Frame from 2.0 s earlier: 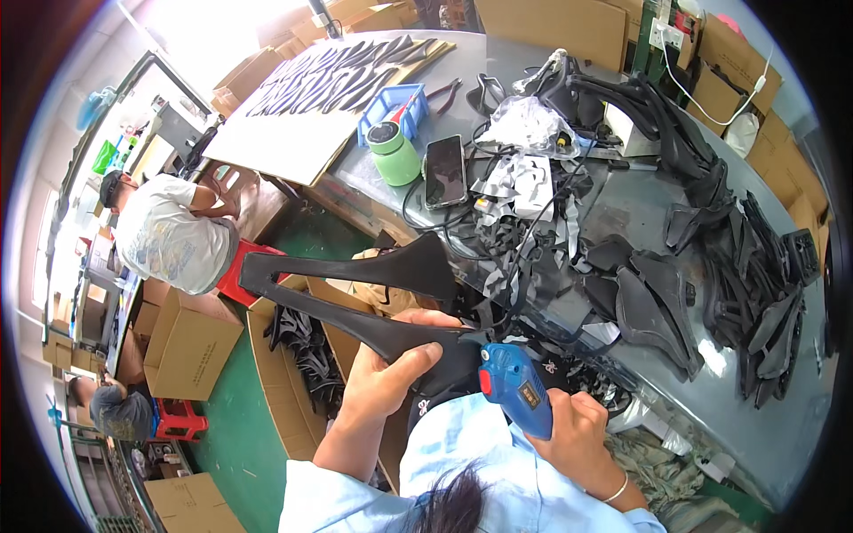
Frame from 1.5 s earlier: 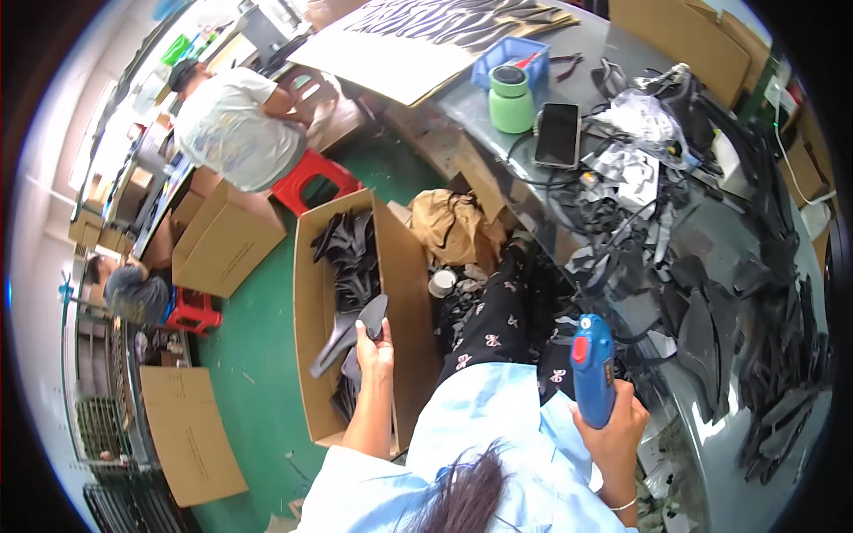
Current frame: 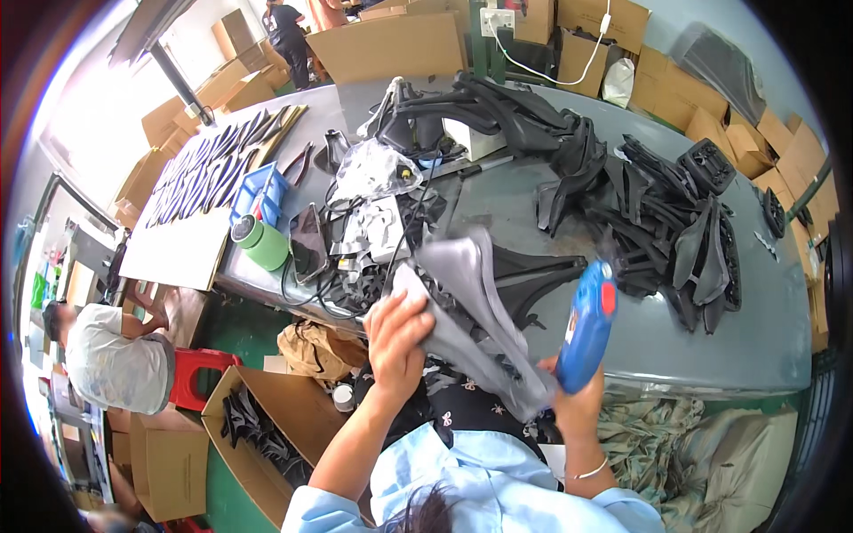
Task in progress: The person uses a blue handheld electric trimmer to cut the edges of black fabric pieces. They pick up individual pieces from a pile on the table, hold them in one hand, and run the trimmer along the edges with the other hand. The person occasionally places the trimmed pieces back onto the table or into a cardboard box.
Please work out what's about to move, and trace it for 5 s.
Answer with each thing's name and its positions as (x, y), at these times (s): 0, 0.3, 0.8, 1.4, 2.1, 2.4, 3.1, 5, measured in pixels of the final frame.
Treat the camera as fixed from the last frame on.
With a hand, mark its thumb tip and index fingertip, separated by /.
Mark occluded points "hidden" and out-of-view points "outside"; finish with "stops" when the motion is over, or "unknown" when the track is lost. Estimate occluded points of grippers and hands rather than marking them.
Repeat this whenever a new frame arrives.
blue handheld electric trimmer: (586, 326) (531, 308) (521, 316) (432, 410) (433, 386) (463, 318) (428, 404) (423, 418)
black saddle-shaped fabric piece: (473, 320) (450, 376) (413, 370) (357, 353) (388, 368) (424, 413) (291, 421) (275, 431)
left hand: (422, 332)/(427, 320) (419, 391)/(416, 384) (377, 372)/(386, 359) (352, 394)/(341, 372) (397, 404)/(384, 374) (377, 401)/(374, 384) (302, 417)/(311, 368) (304, 411)/(294, 381)
right hand: (534, 379)/(560, 342) (500, 364)/(522, 328) (491, 369)/(519, 344) (444, 454)/(457, 418) (438, 430)/(456, 390) (440, 384)/(470, 344) (426, 454)/(448, 411) (447, 453)/(448, 418)

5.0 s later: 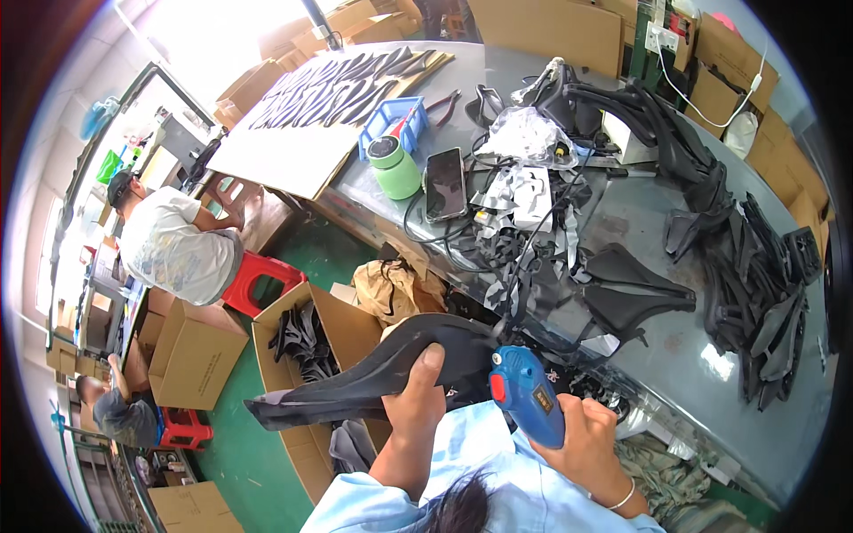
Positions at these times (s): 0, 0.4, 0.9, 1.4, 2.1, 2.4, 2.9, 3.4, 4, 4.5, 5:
blue handheld electric trimmer: (526, 394) (521, 397) (516, 398) (508, 407) (532, 378) (490, 419) (521, 395) (533, 391) (517, 406) (505, 405) (518, 387)
black saddle-shaped fabric piece: (393, 369) (391, 369) (354, 310) (416, 338) (439, 354) (412, 360) (402, 383) (362, 364) (344, 331) (373, 339) (415, 337)
left hand: (432, 354)/(425, 319) (458, 356)/(450, 322) (459, 364)/(476, 336) (492, 370)/(500, 334) (497, 422)/(514, 379) (426, 324)/(431, 296) (443, 352)/(443, 319) (449, 363)/(462, 338) (456, 374)/(473, 353) (482, 374)/(495, 341) (417, 323)/(402, 286)
right hand: (533, 436)/(555, 401) (523, 438)/(546, 402) (524, 438)/(546, 406) (502, 456)/(535, 417) (514, 433)/(542, 392) (494, 461)/(517, 417) (513, 444)/(546, 403) (525, 441)/(557, 403) (532, 439)/(549, 415) (517, 440)/(535, 412) (514, 434)/(543, 400)

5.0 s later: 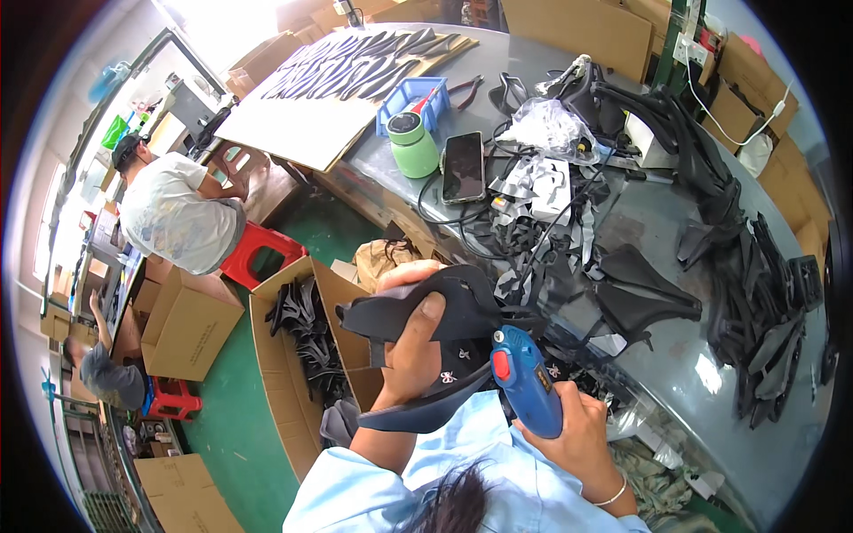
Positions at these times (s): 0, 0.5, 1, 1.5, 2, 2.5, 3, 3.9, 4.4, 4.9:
blue handheld electric trimmer: (526, 380) (524, 379) (525, 378) (517, 392) (614, 316) (549, 366) (541, 378) (545, 374) (561, 368) (551, 374)
black saddle-shaped fabric piece: (433, 320) (434, 342) (432, 344) (458, 358) (482, 369) (434, 323) (420, 319) (349, 347) (348, 422) (348, 422)
left hand: (438, 304)/(424, 265) (461, 328)/(445, 297) (469, 334)/(464, 296) (483, 365)/(501, 330) (500, 398)/(536, 373) (429, 350)/(446, 315) (439, 363)/(452, 323) (342, 356)/(347, 352) (371, 400)/(381, 397) (486, 343)/(491, 342)
right hand: (517, 427)/(550, 395) (507, 431)/(544, 396) (529, 420)/(552, 391) (521, 431)/(546, 402) (566, 374)/(597, 349) (531, 409)/(569, 381) (534, 420)/(563, 389) (538, 417)/(565, 388) stops

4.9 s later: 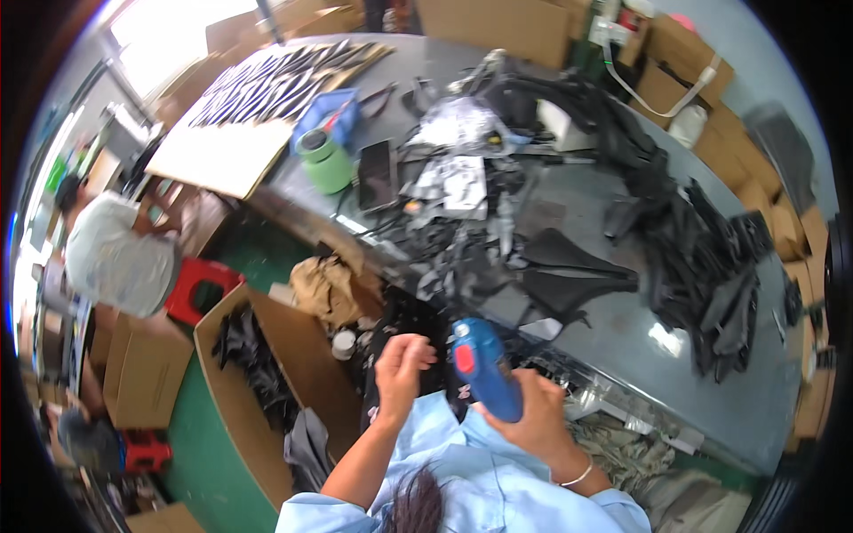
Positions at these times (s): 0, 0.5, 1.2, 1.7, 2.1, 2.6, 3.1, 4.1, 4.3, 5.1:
blue handheld electric trimmer: (485, 369) (500, 383) (582, 293) (552, 310) (509, 331) (461, 370) (462, 368) (545, 287) (525, 298) (465, 375)
black saddle-shaped fabric piece: (569, 273) (571, 272) (475, 284) (483, 366) (429, 322) (423, 287) (442, 291) (449, 383) (404, 374) (337, 379)
left hand: (420, 347)/(424, 345) (581, 302)/(582, 280) (446, 316)/(463, 292) (460, 352)/(446, 302) (403, 315)/(401, 288) (396, 325)/(385, 299) (411, 334)/(399, 305) (493, 424)/(508, 408) (422, 364)/(454, 325) (364, 358)/(373, 305)
right hand: (481, 411)/(508, 378) (486, 421)/(513, 391) (534, 338)/(566, 323) (527, 368)/(550, 332) (488, 386)/(528, 351) (452, 417)/(487, 382) (454, 413)/(488, 379) (501, 354)/(529, 319) (478, 376)/(515, 331) (455, 428)/(493, 386)

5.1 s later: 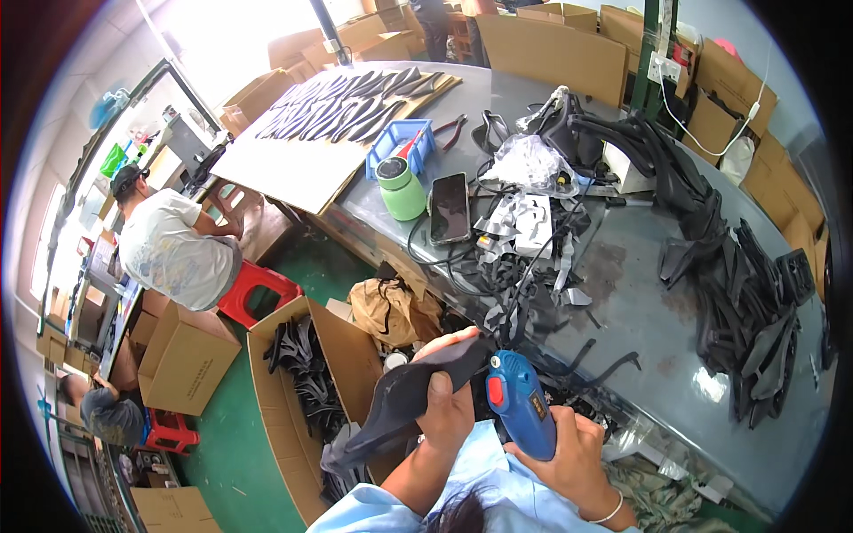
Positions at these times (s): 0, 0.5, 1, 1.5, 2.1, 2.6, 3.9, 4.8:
blue handheld electric trimmer: (521, 404) (521, 401) (519, 405) (518, 408) (510, 414) (507, 424) (514, 408) (530, 407)
black saddle-shaped fabric piece: (407, 397) (388, 366) (392, 377) (375, 367) (387, 322) (418, 369) (407, 385) (358, 384)
left hand: (438, 381)/(447, 333) (450, 349)/(455, 321) (448, 358)/(443, 330) (457, 362)/(459, 336) (457, 377)/(477, 356) (492, 387)/(499, 364) (438, 363)/(437, 330) (451, 381)/(461, 358)
right hand: (506, 453)/(546, 416) (513, 446)/(549, 415) (508, 453)/(544, 419) (507, 452)/(544, 419) (513, 455)/(541, 426) (493, 478)/(527, 437) (503, 457)/(541, 420) (520, 453)/(554, 419)

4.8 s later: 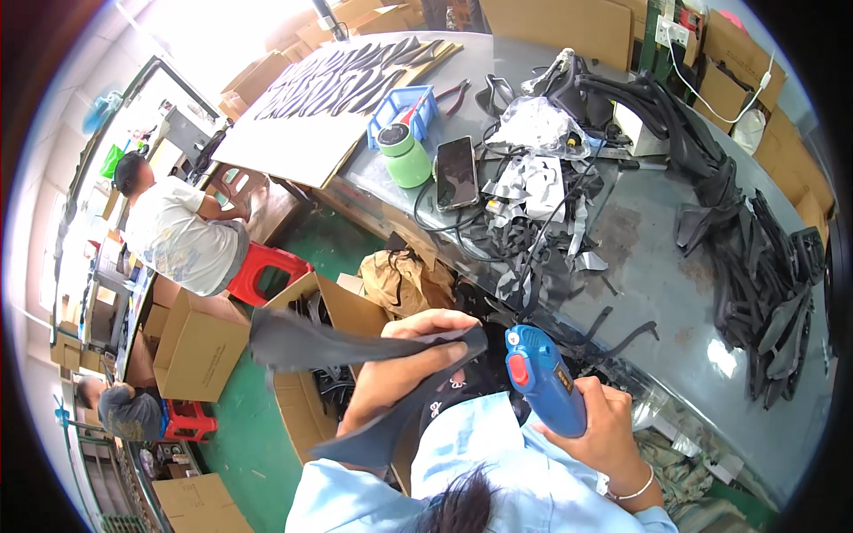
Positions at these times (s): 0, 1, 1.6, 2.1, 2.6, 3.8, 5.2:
blue handheld electric trimmer: (545, 380) (505, 402) (518, 388) (515, 387) (516, 383) (609, 304) (537, 379)
black saddle-shaped fabric piece: (363, 360) (373, 333) (411, 343) (424, 361) (423, 358) (509, 360) (398, 314)
left hand: (461, 353)/(472, 328) (482, 370)/(495, 335) (414, 327)/(391, 286) (443, 344)/(421, 310) (457, 341)/(438, 305) (513, 382)/(541, 347) (398, 339)/(422, 303)
right hand: (535, 428)/(571, 392) (511, 441)/(538, 410) (516, 430)/(547, 398) (500, 442)/(540, 401) (520, 424)/(547, 396) (562, 359)/(596, 336) (543, 417)/(565, 391)

